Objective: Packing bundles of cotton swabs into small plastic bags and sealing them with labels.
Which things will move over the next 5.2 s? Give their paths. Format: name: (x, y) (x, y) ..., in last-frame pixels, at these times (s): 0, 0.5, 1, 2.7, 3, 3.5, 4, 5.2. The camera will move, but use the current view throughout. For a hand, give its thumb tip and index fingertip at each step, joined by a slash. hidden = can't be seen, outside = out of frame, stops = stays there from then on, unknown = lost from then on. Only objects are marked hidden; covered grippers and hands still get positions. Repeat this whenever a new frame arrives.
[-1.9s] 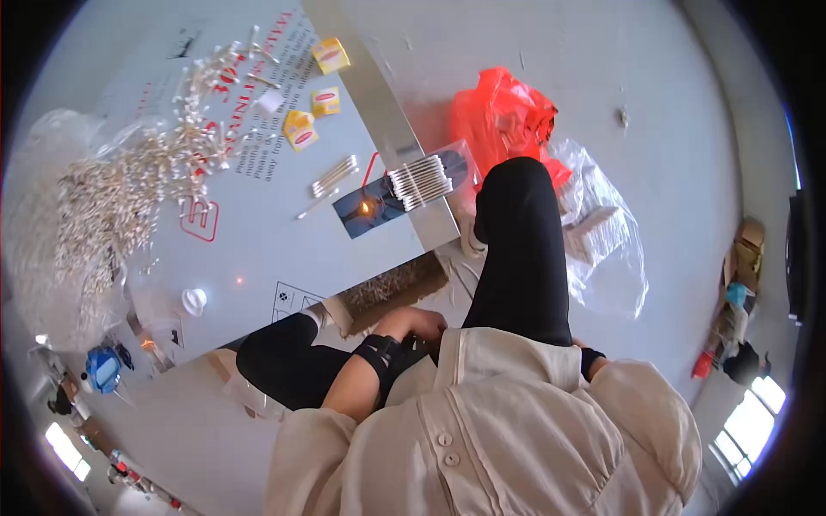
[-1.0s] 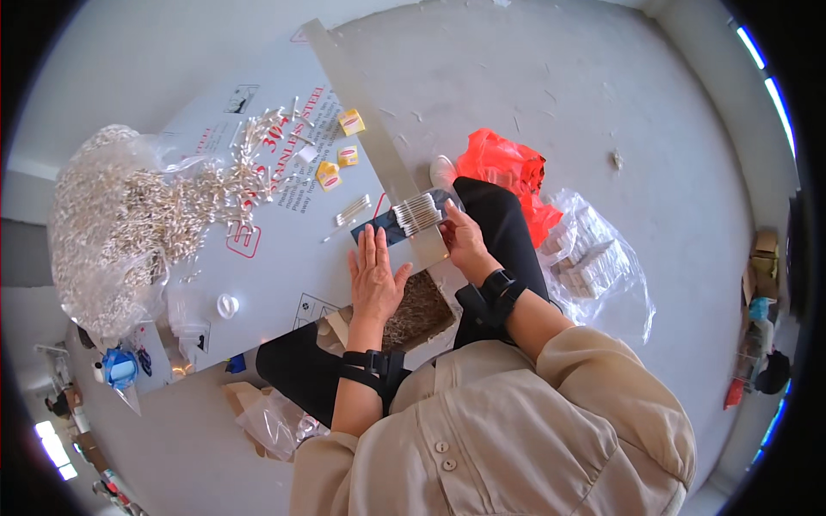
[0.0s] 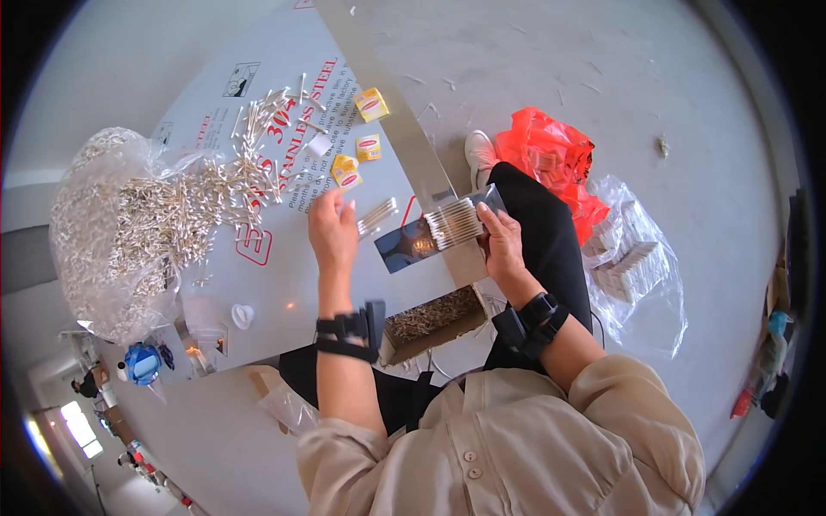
yellow paper label: (343, 166) (344, 169) (369, 210) (427, 224) (439, 226) (452, 222) stops
left hand: (355, 206)/(342, 192) (351, 182)/(336, 169) (376, 214)/(360, 200) (412, 222)/(405, 229) (425, 223)/(415, 233) (428, 223)/(424, 218) (454, 257)/(423, 224) (458, 249)/(408, 219)
right hand: (480, 206)/(474, 212) (477, 206)/(472, 212) (470, 203)/(463, 206) (456, 205)/(454, 212) (455, 205)/(453, 212) (456, 205)/(454, 212) (460, 200)/(456, 210) (465, 200)/(460, 206)

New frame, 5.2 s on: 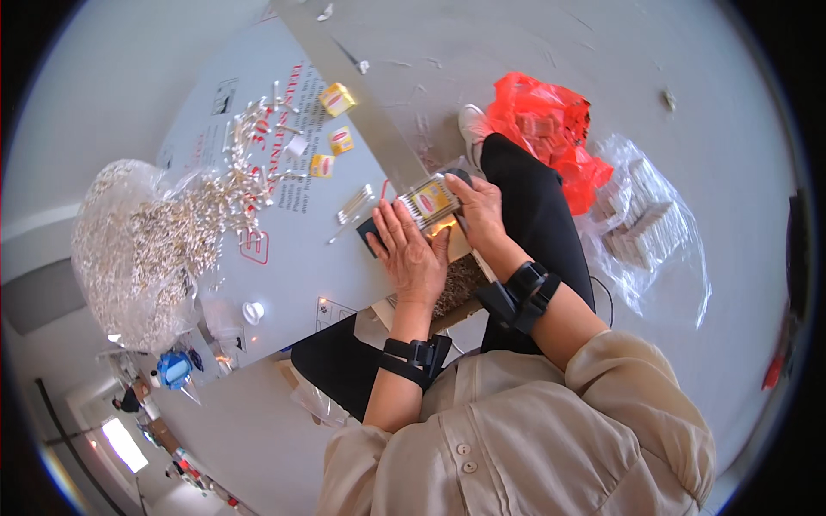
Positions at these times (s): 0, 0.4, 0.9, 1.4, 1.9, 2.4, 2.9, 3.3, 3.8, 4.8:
aligned bundle of cotton swabs: (355, 205) (355, 205) (355, 220) (353, 232) (356, 233) (363, 234) (356, 236) (356, 243) (341, 246) (350, 236)
loose handful of cotton swabs: hidden hidden hidden hidden (193, 220) (201, 215) (240, 208) (260, 224) (263, 228) (253, 228)
left hand: (444, 228)/(390, 204) (348, 241)/(330, 227) (362, 233)/(356, 230) (262, 183)/(231, 183) (261, 193)/(243, 195) (217, 223)/(196, 226) (254, 217)/(241, 214) (287, 244)/(265, 226) (305, 248)/(266, 236) (318, 214)/(312, 225)
right hand: (447, 177)/(443, 184) (446, 185)/(449, 163) (372, 206)/(365, 202) (372, 222)/(364, 216) (375, 225)/(366, 217) (382, 227)/(371, 219) (372, 226)/(364, 220) (371, 233)/(365, 230) (332, 239)/(327, 214) (354, 229)/(349, 215)

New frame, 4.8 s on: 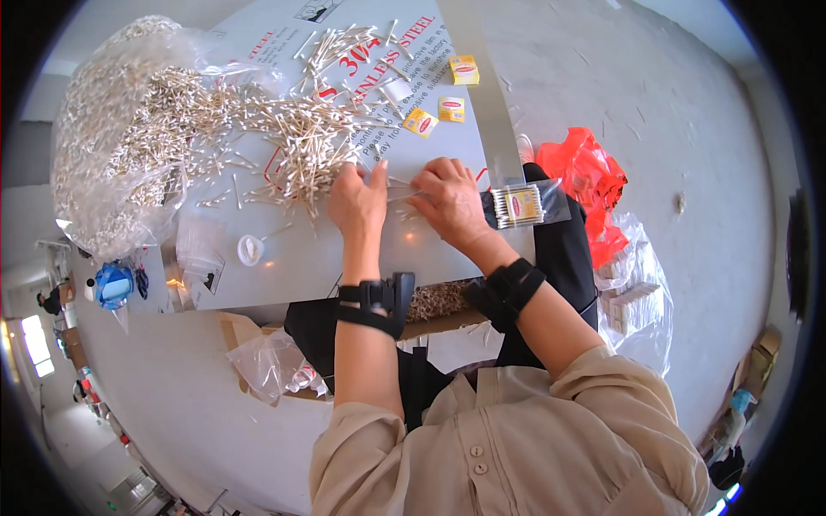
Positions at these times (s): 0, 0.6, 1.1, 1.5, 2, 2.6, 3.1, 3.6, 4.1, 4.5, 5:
aligned bundle of cotton swabs: (409, 206) (416, 218) (419, 218) (420, 221) (426, 213) (417, 212) (414, 212) (423, 214) (423, 214) (423, 214) (416, 211)
loose handful of cotton swabs: (310, 157) (310, 157) (310, 157) (310, 157) (310, 157) (316, 149) (319, 142) stops
left hand: (376, 169)/(362, 178) (369, 168)/(364, 174) (400, 250)/(393, 250) (379, 193)/(374, 188) (415, 211)/(413, 204) (305, 192)/(295, 191) (324, 179)/(322, 177) (391, 204)/(381, 184) (394, 201)/(394, 194) (373, 185)/(375, 175) (380, 169)/(381, 168)
right hand: (417, 201)/(421, 185) (431, 215)/(432, 211) (444, 206)/(439, 192) (446, 226)/(442, 209) (440, 207)/(442, 202) (443, 204)/(442, 194) (439, 207)/(439, 204) (438, 177)/(452, 147) (462, 156)/(460, 149) (426, 183)/(427, 175) (428, 192)/(428, 191)

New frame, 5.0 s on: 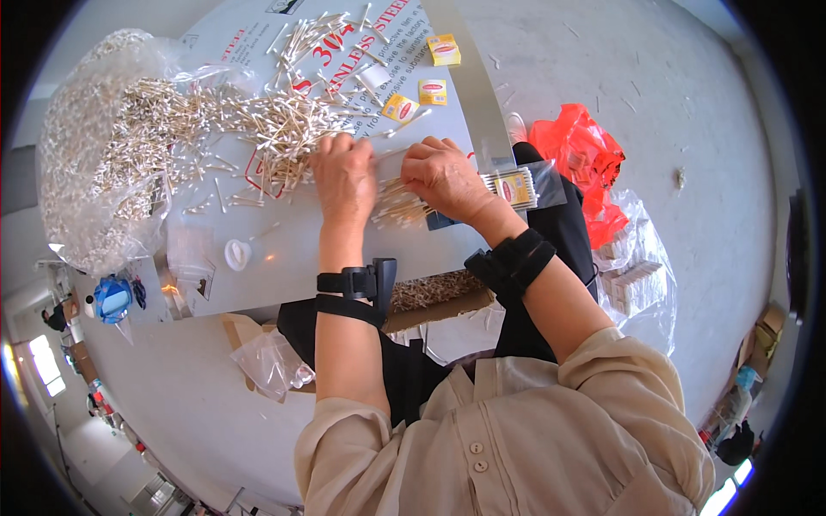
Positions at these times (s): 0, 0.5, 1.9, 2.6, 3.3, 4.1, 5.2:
aligned bundle of cotton swabs: (400, 203) (422, 189) (399, 190) (401, 193) (408, 190) (406, 193) (406, 186)
left hand: (362, 160)/(363, 159) (440, 208)/(400, 162) (356, 211)/(353, 208) (336, 220)/(332, 206) (374, 260)/(372, 247) (366, 191)/(343, 167) (413, 240)/(412, 237)
right hand: (414, 181)/(414, 179) (452, 164)/(451, 157) (442, 183)/(433, 173) (452, 194)/(456, 189) (453, 172)/(454, 166) (452, 186)/(441, 163) (459, 180)/(454, 176)

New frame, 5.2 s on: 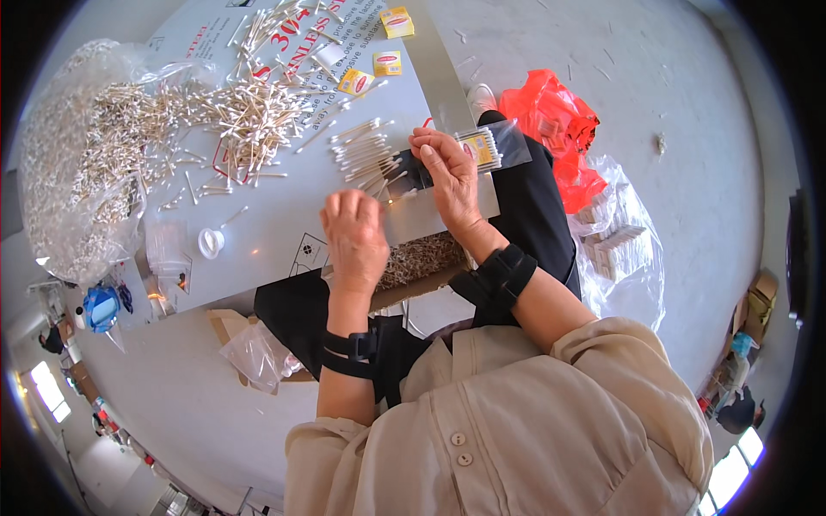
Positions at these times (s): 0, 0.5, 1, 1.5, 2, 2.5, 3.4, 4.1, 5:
aligned bundle of cotton swabs: (366, 159) (369, 163) (370, 159) (370, 165) (375, 164) (377, 158) (375, 159) (374, 159) (389, 160)
left hand: (379, 213)/(377, 209) (377, 205)/(371, 198) (375, 202)/(373, 192) (346, 193)/(317, 176) (353, 190)/(351, 177) (404, 204)/(375, 163) (344, 164)/(325, 141) (341, 175)/(325, 154) (395, 185)/(365, 140)
right hand: (420, 148)/(415, 145) (414, 186)/(413, 175) (408, 182)/(410, 181) (406, 166)/(403, 141) (412, 183)/(411, 173) (410, 155)/(409, 151) (405, 144)/(400, 123) (409, 144)/(404, 124) (433, 178)/(434, 164)

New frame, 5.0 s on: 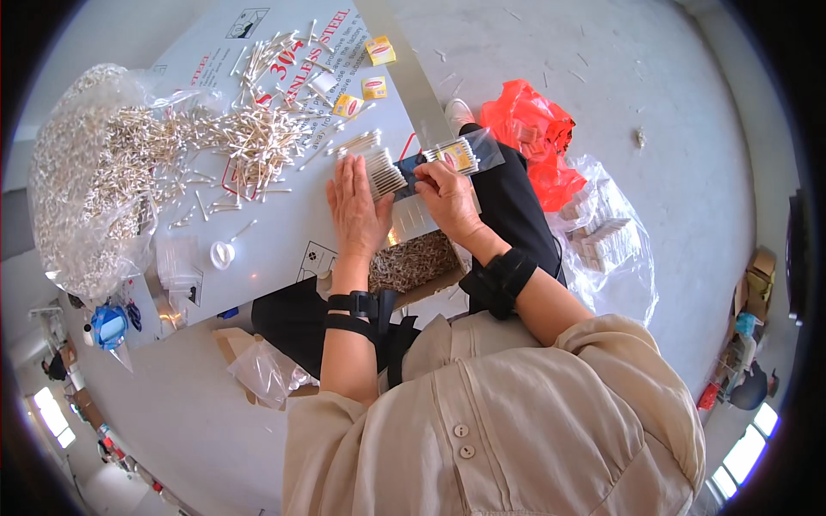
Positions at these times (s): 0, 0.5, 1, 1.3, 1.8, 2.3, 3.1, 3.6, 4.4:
aligned bundle of cotton swabs: (381, 173) (382, 179) (381, 178) (381, 178) (388, 179) (389, 179) (391, 179) stops
left hand: (387, 195)/(359, 156) (362, 180)/(333, 157) (339, 197)/(321, 176) (361, 219)/(339, 188) unknown
right hand: (420, 186)/(420, 173) (406, 154)/(403, 137) (425, 153)/(420, 140) (433, 191)/(431, 185) (420, 189)/(416, 182) (416, 190)/(414, 187) (411, 184)/(404, 172) (409, 178)/(402, 166) (391, 141)/(390, 140)

